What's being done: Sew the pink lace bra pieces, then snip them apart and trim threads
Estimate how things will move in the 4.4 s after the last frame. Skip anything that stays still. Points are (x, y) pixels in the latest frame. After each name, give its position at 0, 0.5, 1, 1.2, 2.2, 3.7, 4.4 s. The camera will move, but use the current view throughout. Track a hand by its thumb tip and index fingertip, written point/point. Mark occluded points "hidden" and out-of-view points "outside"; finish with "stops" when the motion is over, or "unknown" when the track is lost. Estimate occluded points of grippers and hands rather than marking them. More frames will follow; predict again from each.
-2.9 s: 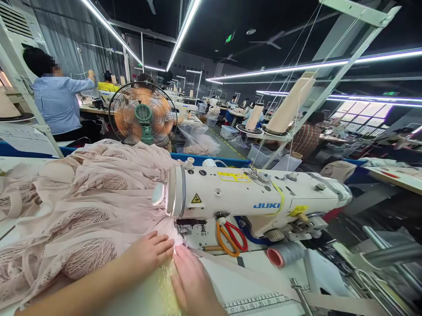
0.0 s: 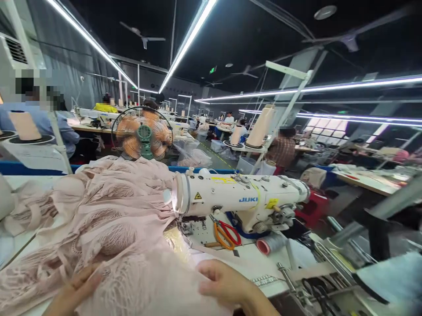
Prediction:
pink lace bra piece: (125, 279) (114, 257) (110, 268) (115, 263) (108, 259) (109, 267) (107, 255)
right hand: (199, 293)/(199, 286) (179, 249)/(176, 251) (188, 249)/(181, 247) (189, 250)/(182, 248) (180, 274)/(179, 269) (193, 307)/(185, 290) (187, 293)/(183, 274)

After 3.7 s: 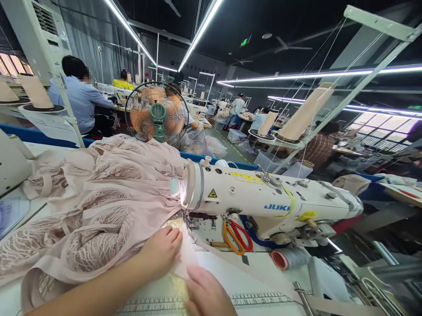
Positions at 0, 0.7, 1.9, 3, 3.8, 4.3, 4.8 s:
pink lace bra piece: (105, 249) (105, 236) (125, 219) (108, 221) (120, 173) hidden hidden
pink lace bra piece: hidden hidden hidden hidden (116, 262) (135, 265) (136, 271)
left hand: (179, 254)/(182, 236) (184, 237)/(184, 224) (165, 242)/(180, 238) (146, 237)/(161, 229) (118, 212)/(123, 216) (175, 210)/(173, 206) (175, 240)/(181, 233)
right hand: (189, 303)/(183, 284) (184, 287)/(182, 267) (178, 268)/(177, 252) unknown

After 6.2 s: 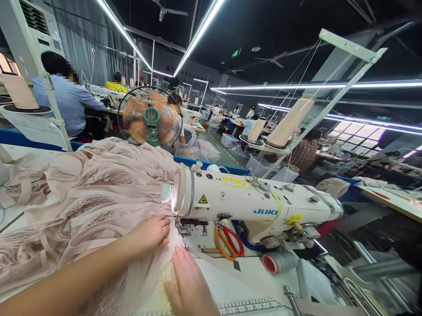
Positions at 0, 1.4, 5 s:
pink lace bra piece: (122, 281) (105, 257) (102, 237)
left hand: (167, 242)/(170, 235) (163, 233)/(171, 232) (161, 250)/(171, 240)
right hand: (168, 281)/(171, 254) (162, 271)/(169, 247) (146, 252)/(143, 235)

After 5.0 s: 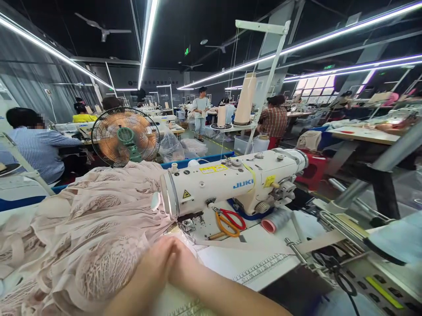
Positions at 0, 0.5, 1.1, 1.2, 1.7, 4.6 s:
pink lace bra piece: (112, 268) (113, 262) (118, 254) (118, 252) (117, 257) (101, 237)
left hand: (170, 256)/(178, 244) (181, 250)/(177, 233) (177, 240)/(176, 226) (176, 240)/(178, 229) (172, 257)/(185, 249) (159, 259)/(172, 249)
right hand: (160, 266)/(152, 251) (197, 290)/(190, 270) (192, 288)/(187, 265) (187, 284)/(183, 262) (178, 279)/(177, 257) (200, 280)/(191, 280)

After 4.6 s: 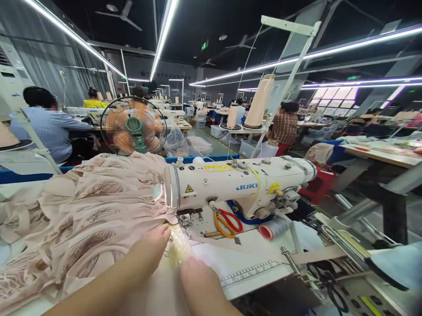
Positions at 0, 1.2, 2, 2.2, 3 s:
pink lace bra piece: (155, 290) (144, 280) (142, 274) (138, 272) (119, 259)
left hand: (154, 246)/(168, 238) (169, 243)/(176, 235) (169, 238)/(176, 232) (168, 234)/(175, 227) (165, 249)/(178, 239)
right hand: (191, 271)/(183, 270) (178, 273)/(175, 251) (185, 271)/(182, 252) (183, 272)/(181, 250) (179, 270)/(178, 246)

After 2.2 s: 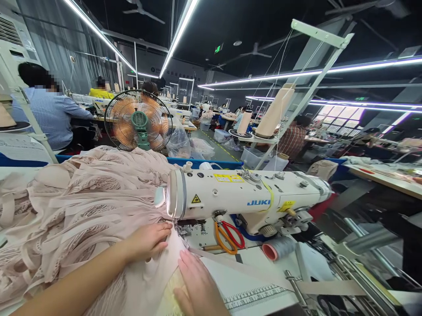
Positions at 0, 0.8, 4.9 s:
pink lace bra piece: (129, 283) (108, 266) (106, 259)
left hand: (165, 243)/(173, 235) (160, 258)/(175, 248) (170, 253)/(176, 241)
right hand: (178, 288)/(177, 261) (173, 285)/(174, 257) (147, 270)/(142, 250)

